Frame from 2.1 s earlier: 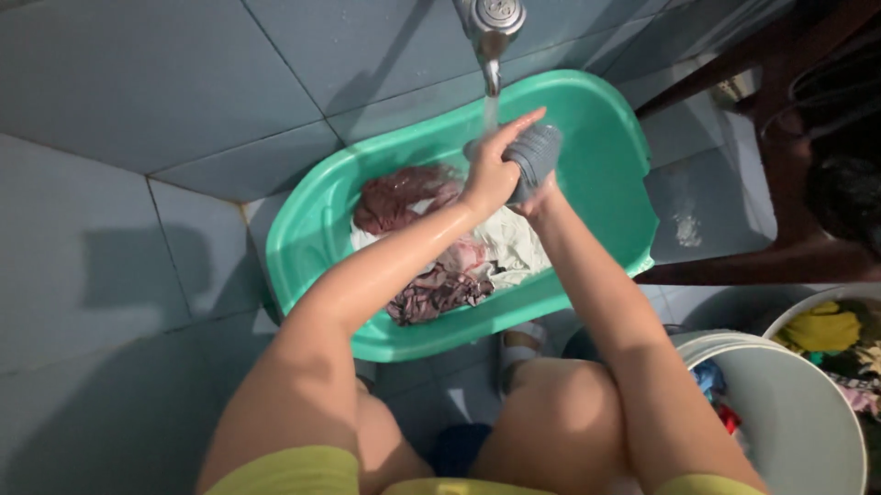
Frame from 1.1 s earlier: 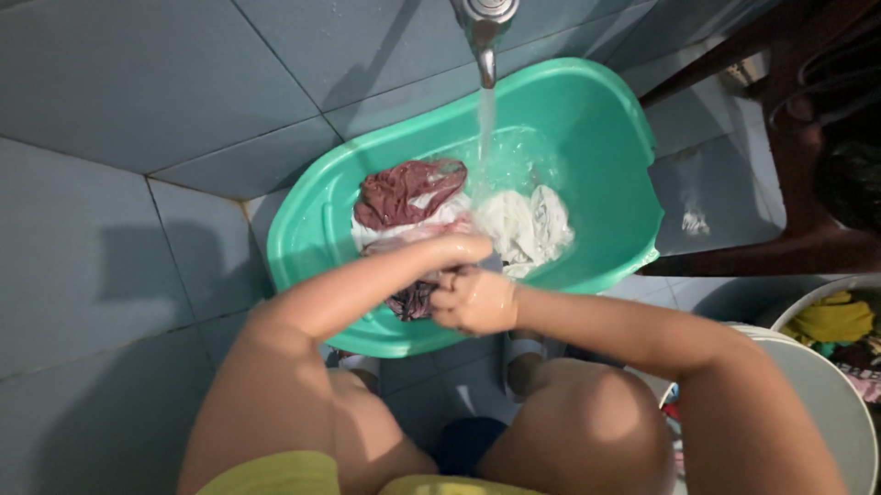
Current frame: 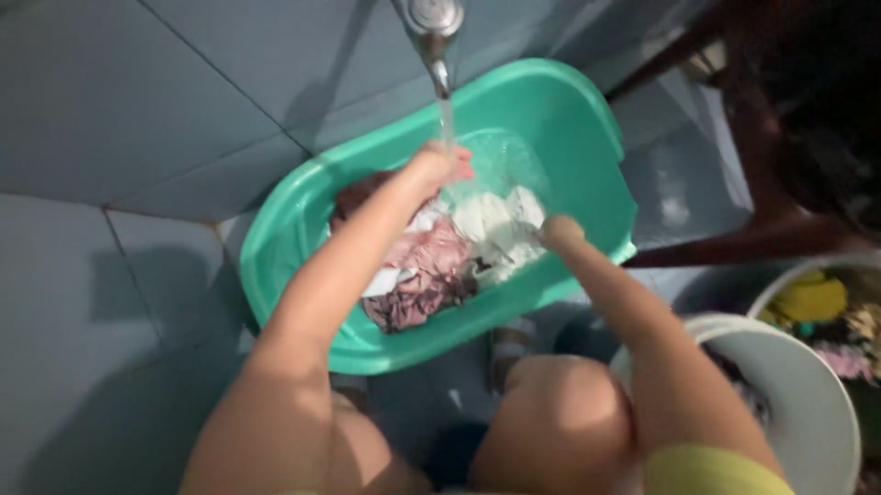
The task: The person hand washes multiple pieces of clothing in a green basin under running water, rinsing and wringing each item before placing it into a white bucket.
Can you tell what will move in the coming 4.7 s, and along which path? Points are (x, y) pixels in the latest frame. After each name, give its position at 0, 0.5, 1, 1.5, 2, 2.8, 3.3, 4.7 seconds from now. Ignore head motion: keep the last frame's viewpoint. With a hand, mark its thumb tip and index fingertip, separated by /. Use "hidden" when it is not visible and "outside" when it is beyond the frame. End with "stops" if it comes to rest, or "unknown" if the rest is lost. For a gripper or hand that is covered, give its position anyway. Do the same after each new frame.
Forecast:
white dotted underwear: (524, 213) (508, 200) (466, 186) (457, 195) (467, 184) (452, 155) (425, 191) (446, 194)
left hand: (462, 156)/(468, 154) (463, 186)/(470, 165) (443, 178)/(430, 164) (453, 180)/(450, 155) (450, 191)/(450, 173) (443, 148)/(434, 141) (407, 160)/(417, 153) (450, 152)/(444, 120)
right hand: (531, 229)/(545, 230) (521, 175)/(516, 181) (527, 163)/(531, 154) (462, 200)/(462, 187) (488, 156)/(472, 158) (473, 136)/(478, 111) (472, 172)/(478, 151) (464, 174)/(451, 149)

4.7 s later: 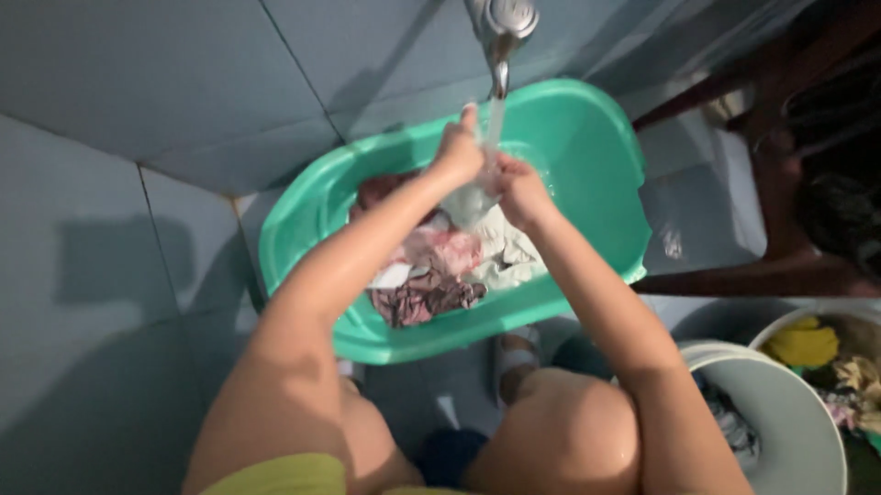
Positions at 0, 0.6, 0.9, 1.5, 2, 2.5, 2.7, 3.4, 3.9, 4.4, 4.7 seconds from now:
white dotted underwear: (472, 193) (415, 166) (451, 164) (570, 132) (459, 171) (480, 140) (473, 132) (494, 160) (518, 184) (485, 221) (495, 256)
left hand: (478, 153)/(475, 121) (350, 122)/(360, 72) (354, 148)/(358, 96) (459, 153)/(460, 83) (481, 131)/(477, 120) (486, 102)/(487, 98) (448, 100)/(448, 83) (451, 168)/(449, 139) (509, 186)/(531, 149) (490, 219)/(502, 222) (502, 253)/(515, 250)
right hand: (491, 175)/(481, 149) (509, 193)/(495, 166) (565, 172)/(548, 128) (706, 117)/(694, 68) (486, 123)/(485, 119) (448, 179)/(480, 125) (451, 166)/(461, 146) (524, 185)/(508, 153) (538, 159)/(511, 156) (472, 280)/(470, 272) (491, 312)/(493, 302)

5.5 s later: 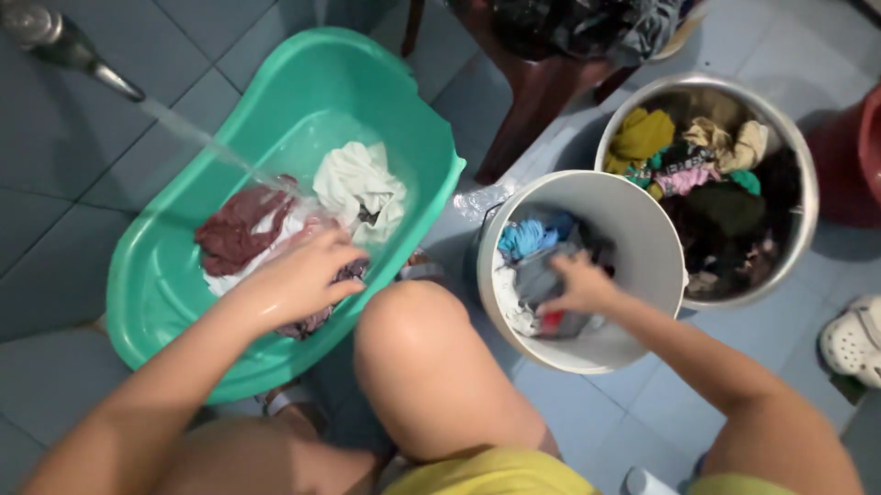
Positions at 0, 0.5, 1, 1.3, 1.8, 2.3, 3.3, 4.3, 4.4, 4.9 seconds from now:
gray garment: (551, 275) (531, 319) (549, 309) (559, 322) (567, 286) stops
cream white garment: (359, 188) (359, 188) (359, 188) (354, 189) (329, 187) (212, 189) (209, 204) (145, 184) (124, 197) (67, 200)
left hand: (359, 289)/(365, 253) (314, 320)/(311, 274) (271, 264)/(274, 237) (338, 212)/(336, 213) (287, 170)/(277, 160) (187, 157)/(190, 153) (234, 233)/(245, 209) (150, 179)/(182, 190) (160, 181)/(212, 173) (197, 153)/(179, 141)
right hand: (541, 315)/(550, 258) (504, 313)/(497, 287) (522, 294)/(512, 264) (526, 292)/(524, 276) (477, 197)/(483, 189) (276, 213)/(259, 191) (270, 160)/(240, 164) (233, 185)/(224, 142) (215, 196)/(210, 151) (239, 175)/(211, 187)

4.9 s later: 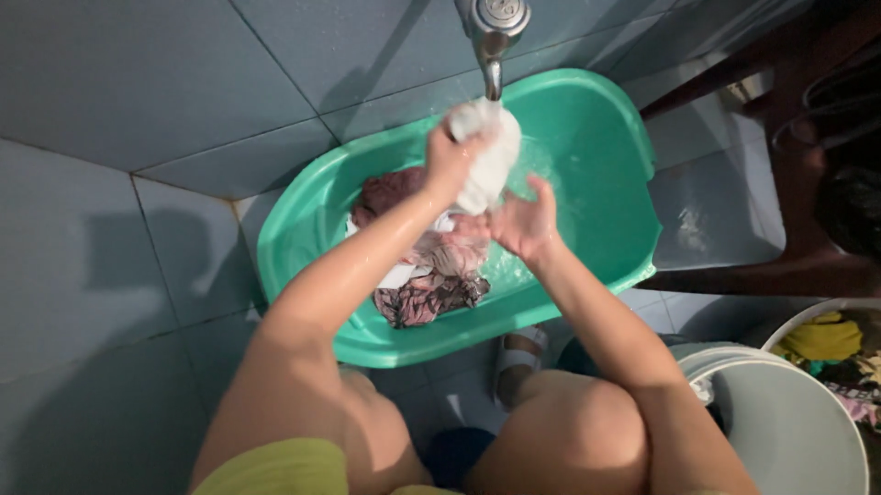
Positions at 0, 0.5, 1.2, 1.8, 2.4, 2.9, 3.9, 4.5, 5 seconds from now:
cream white garment: (486, 154) (495, 197) (704, 360) (735, 435) stops
pink and black patterned underwear: (429, 298) (429, 298) (458, 287) (468, 229) (485, 157) (491, 211) (468, 186) (424, 145) (463, 175)
left hand: (495, 136)/(480, 114) (479, 165)/(505, 179) (477, 299)/(470, 287) (498, 171)/(493, 170) (450, 128)/(423, 113) (454, 271)/(452, 264) (483, 81)/(503, 101) (258, 1)/(282, 13) (483, 162)/(486, 129)
right hand: (523, 177)/(481, 167) (493, 222)/(509, 217) (761, 383)/(778, 376) (582, 240)/(597, 209) (529, 120)/(531, 126) (465, 257)/(467, 258) (464, 219)/(475, 209) (549, 176)/(548, 175) (490, 136)/(480, 130)

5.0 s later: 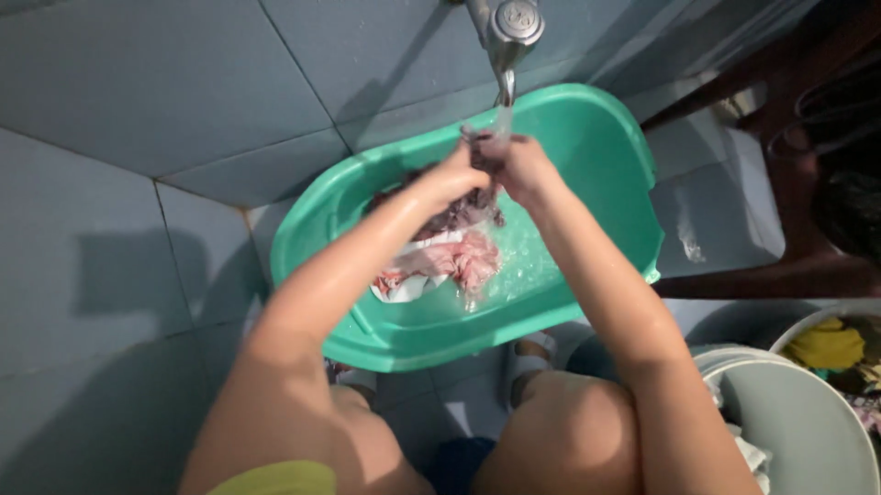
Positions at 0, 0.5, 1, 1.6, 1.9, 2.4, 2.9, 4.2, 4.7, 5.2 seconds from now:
pink and black patterned underwear: (465, 186) (489, 140) (449, 151) (495, 162) (508, 170) (501, 184) (498, 166) (680, 476) hidden hidden
light pink and red underwear: (449, 261) (449, 261) (449, 261) (449, 261) (449, 261) (449, 261) (449, 261) (459, 256) (480, 191) (480, 187)
left hand: (487, 172)/(489, 141) (503, 121)/(503, 117) (372, 155)/(384, 159) (464, 152)/(465, 128) (487, 166)/(503, 142) (493, 219)/(514, 143) (485, 142)/(487, 140) (425, 235)/(424, 229) (469, 138)/(469, 128) (466, 188)/(471, 181)
right hand: (494, 147)/(484, 142) (437, 219)/(471, 172) (501, 160)/(503, 130) (528, 182)/(505, 167) (519, 147)/(480, 148) (510, 148)/(484, 144) (513, 147)/(521, 150) (697, 371)/(707, 372) (475, 213)/(471, 216) (496, 181)/(491, 168)

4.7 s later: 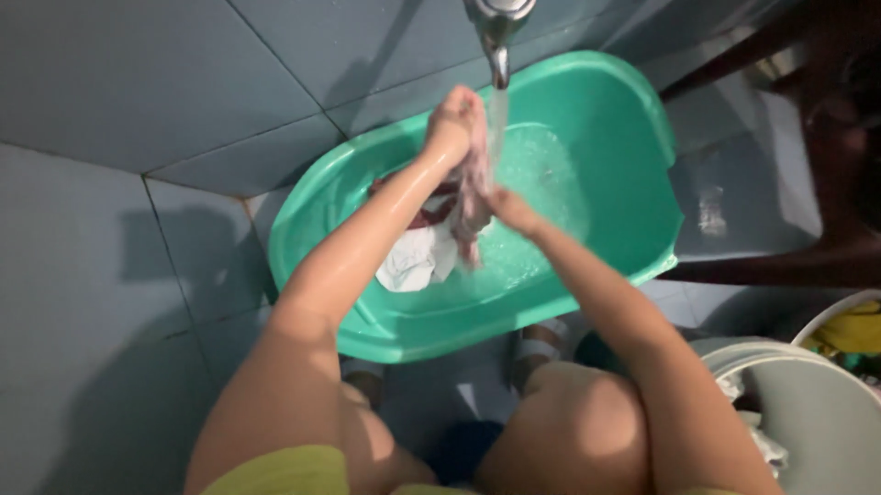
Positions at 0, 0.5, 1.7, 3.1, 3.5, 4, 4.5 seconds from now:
light pink and red underwear: (474, 179) (474, 176) (489, 152) (449, 160) (485, 170) (504, 180) (491, 123)
left hand: (471, 114)/(471, 102) (470, 168)/(476, 159) (477, 135)/(483, 127) (389, 156)/(393, 127) (354, 149)/(350, 140) (498, 140)/(500, 141) (492, 122)/(489, 106)
right hand: (482, 193)/(479, 196) (501, 160)/(496, 146) (526, 132)/(524, 129) (520, 159)/(567, 126) (608, 150)/(608, 143) (492, 131)/(501, 109) (484, 143)/(482, 131)

